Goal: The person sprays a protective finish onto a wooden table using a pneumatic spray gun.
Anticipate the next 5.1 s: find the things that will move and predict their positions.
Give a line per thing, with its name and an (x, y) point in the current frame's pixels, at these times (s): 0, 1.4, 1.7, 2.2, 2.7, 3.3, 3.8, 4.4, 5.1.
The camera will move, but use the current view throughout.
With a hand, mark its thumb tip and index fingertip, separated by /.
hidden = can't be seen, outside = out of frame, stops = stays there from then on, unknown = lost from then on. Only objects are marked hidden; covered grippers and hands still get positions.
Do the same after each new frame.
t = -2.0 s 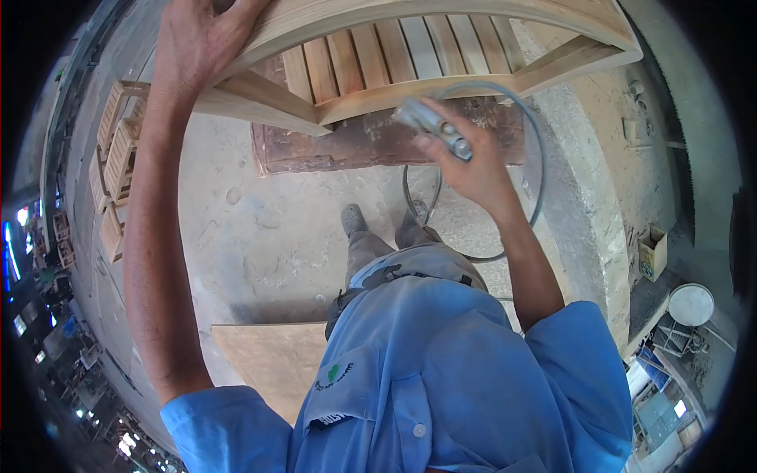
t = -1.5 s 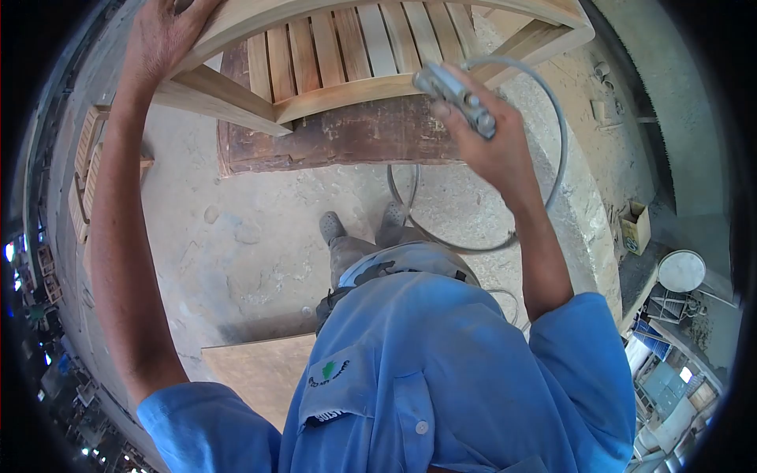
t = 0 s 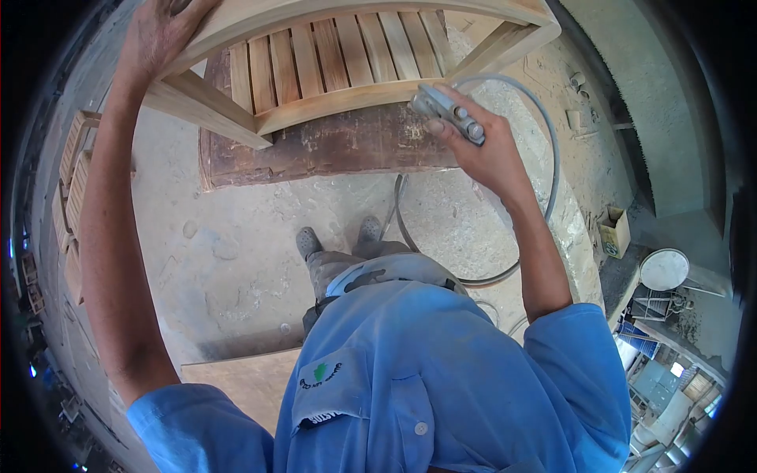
silver pneumatic spray gun with hose: (448, 112) (483, 72) (485, 94) (476, 96) (467, 87) (463, 29) (480, 76) (460, 103) (399, 60)
slatted wooden table with lower shelf: (337, 50) (341, 44) (340, 44) (331, 35) (323, 31) (325, 31) (326, 31) (307, 26) (245, 22)
left hand: outside (204, 6)/outside outside outside outside unknown
right hand: (431, 125)/(436, 89) (460, 79)/(474, 50) (465, 104)/(475, 77) (457, 103)/(467, 75) (447, 91)/(462, 65) (441, 32)/(455, 13) (462, 82)/(479, 58) (440, 110)/(459, 79) (376, 68)/(404, 39)

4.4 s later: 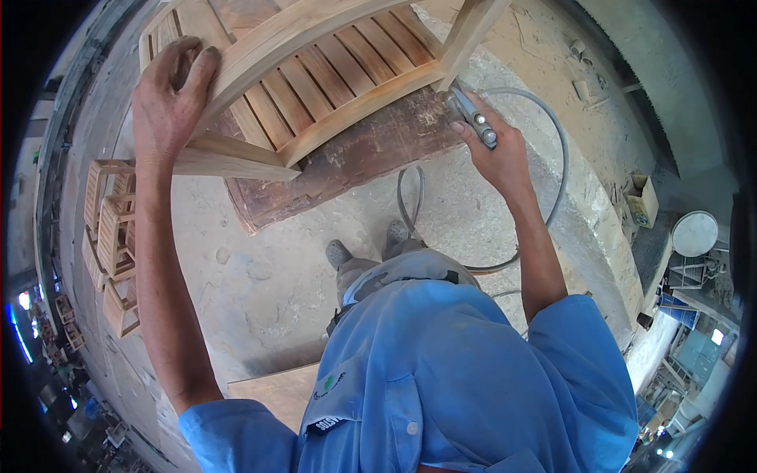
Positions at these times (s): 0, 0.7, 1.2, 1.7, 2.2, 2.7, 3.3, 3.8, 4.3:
silver pneumatic spray gun with hose: (473, 117) (408, 84) (415, 119) (432, 44) (432, 52) (448, 69) (424, 142) (427, 155) (415, 193)
slatted wooden table with lower shelf: (313, 69) (251, 74) (265, 74) (316, 28) (313, 34) (309, 49) (329, 56) (349, 65) (368, 67)
left hand: (209, 54)/(196, 39) (245, 84)/(225, 55) (243, 84)/(224, 49) (236, 69)/(211, 33) (231, 69)/(205, 28) (229, 67)/(203, 31) (230, 73)/(203, 34) (229, 88)/(208, 43) (277, 78)/(260, 21)
right hand: (456, 127)/(468, 93) (388, 96)/(409, 62) (395, 127)/(408, 97) (412, 50)/(421, 25) (415, 60)/(422, 34) (430, 78)/(434, 45) (413, 159)/(409, 115) (417, 181)/(405, 130) (408, 208)/(394, 175)

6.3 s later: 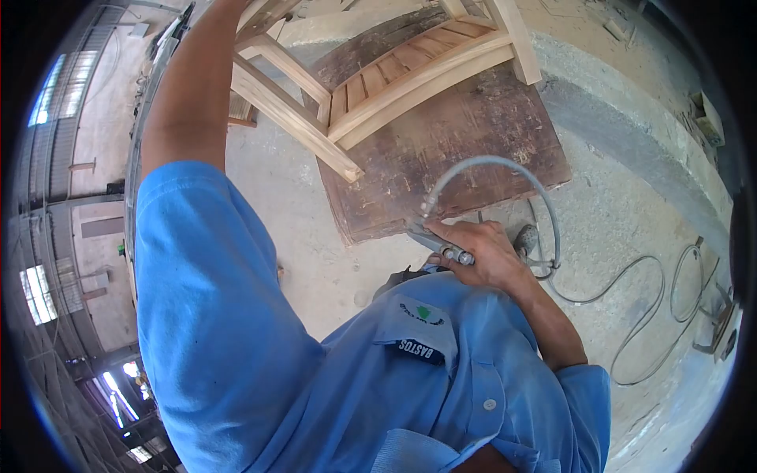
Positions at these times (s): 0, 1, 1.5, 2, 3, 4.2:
silver pneumatic spray gun with hose: (439, 244) (607, 192) (592, 169) outside (322, 74) (583, 254)
slatted wooden table with lower shelf: (378, 65) (390, 29) (381, 37) (362, 34) (348, 35) (435, 65)
left hand: outside outside outside outside outside (312, 111)/(291, 64)
right hand: (436, 265)/(426, 224) (585, 196)/(617, 161) (572, 174)/(591, 140) outside (312, 95)/(316, 67) (575, 267)/(576, 234)

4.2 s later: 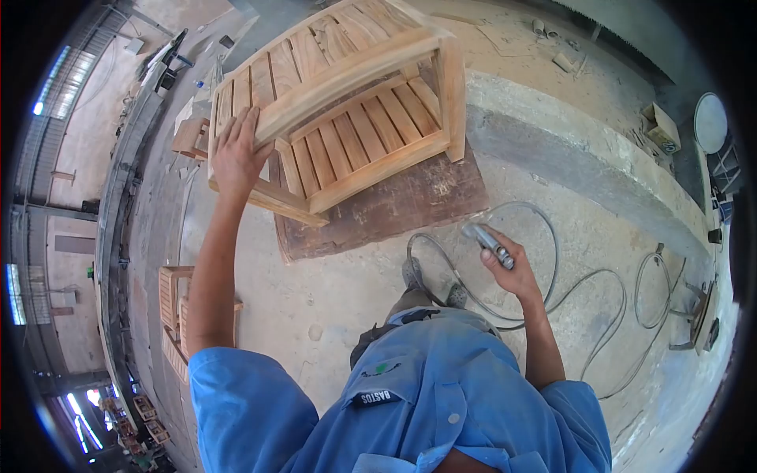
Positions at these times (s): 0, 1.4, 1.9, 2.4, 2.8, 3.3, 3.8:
silver pneumatic spray gun with hose: (488, 244) (516, 348) (555, 351) (544, 344) (506, 305) (562, 361) (477, 387)
slatted wooden table with lower shelf: (339, 106) (361, 137) (356, 157) (358, 152) (347, 154) stops
worn brown turntable board: (381, 187) (379, 199) (405, 184) (413, 180) (398, 175) stops
left hand: (268, 142)/(256, 106) (366, 233)/(361, 213) (341, 238)/(329, 213) (336, 241)/(324, 218) (385, 403)/(379, 396) (359, 380)/(353, 372) (378, 399)/(373, 392)
right hand: (480, 254)/(482, 229) (511, 374)/(523, 329) (541, 375)/(557, 325) (529, 359)/(546, 325) (498, 313)/(505, 294) (546, 384)/(567, 337) (468, 408)/(476, 369)

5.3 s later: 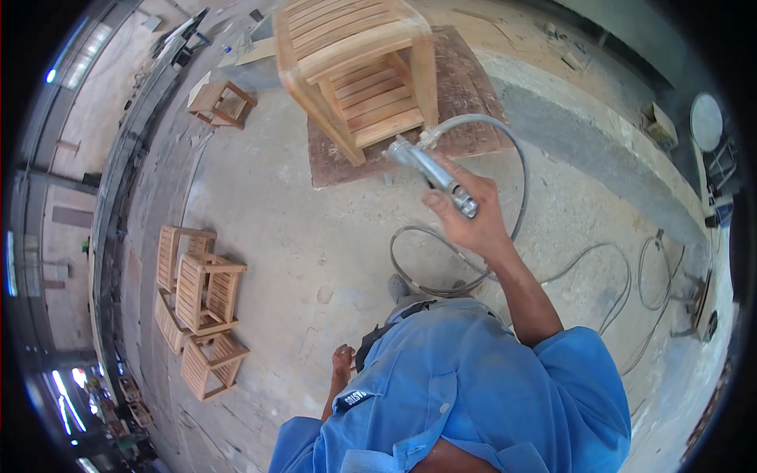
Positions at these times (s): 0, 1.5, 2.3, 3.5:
silver pneumatic spray gun with hose: (432, 174) (466, 178) (425, 115) (430, 5)
slatted wooden table with lower shelf: (358, 65) (356, 58) (331, 26) (331, 13)
left hand: (353, 350)/(349, 341) (315, 84)/(295, 75) outside outside
right hand: (422, 197)/(430, 154) (458, 181)/(469, 171) (414, 128)/(427, 109) (423, 4)/(427, 3)

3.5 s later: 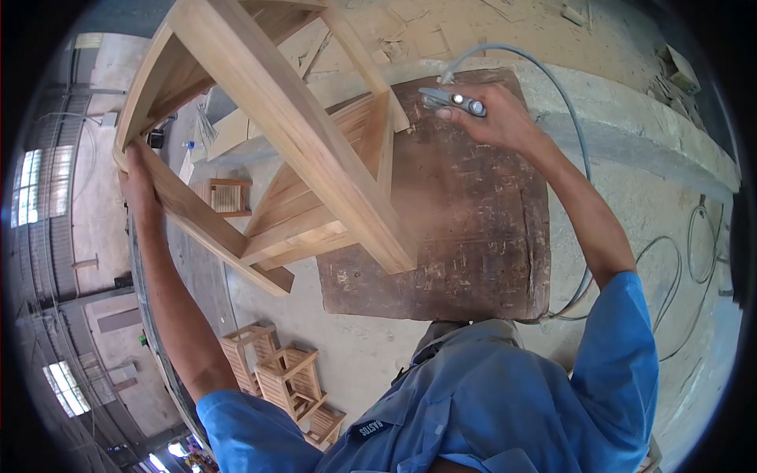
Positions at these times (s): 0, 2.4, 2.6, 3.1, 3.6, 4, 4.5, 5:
silver pneumatic spray gun with hose: (452, 102) (458, 350) (463, 370) (489, 365) (548, 365) (543, 432) (512, 357) (529, 432)
slatted wooden table with lower shelf: (278, 148) (332, 160) (340, 186) (319, 219) (361, 186) (359, 155) (358, 174) (359, 158)
worn brown turntable board: (444, 207) (444, 207) (444, 207) (444, 207) (459, 198) (448, 198) (444, 215) (453, 219)
left hand: (134, 145)/(139, 145) (152, 225)/(140, 221) (176, 261)/(154, 255) (269, 284)/(245, 277) (435, 330)/(419, 323) (411, 329)/(398, 321) (403, 339)/(390, 336) (432, 366)/(424, 364)
right hand: (441, 110)/(441, 91) (450, 362)/(457, 346) (452, 381)/(461, 357) (480, 378)/(485, 352) (544, 382)/(540, 352) (543, 460)/(541, 409) (509, 371)/(503, 343) (529, 449)/(531, 415)

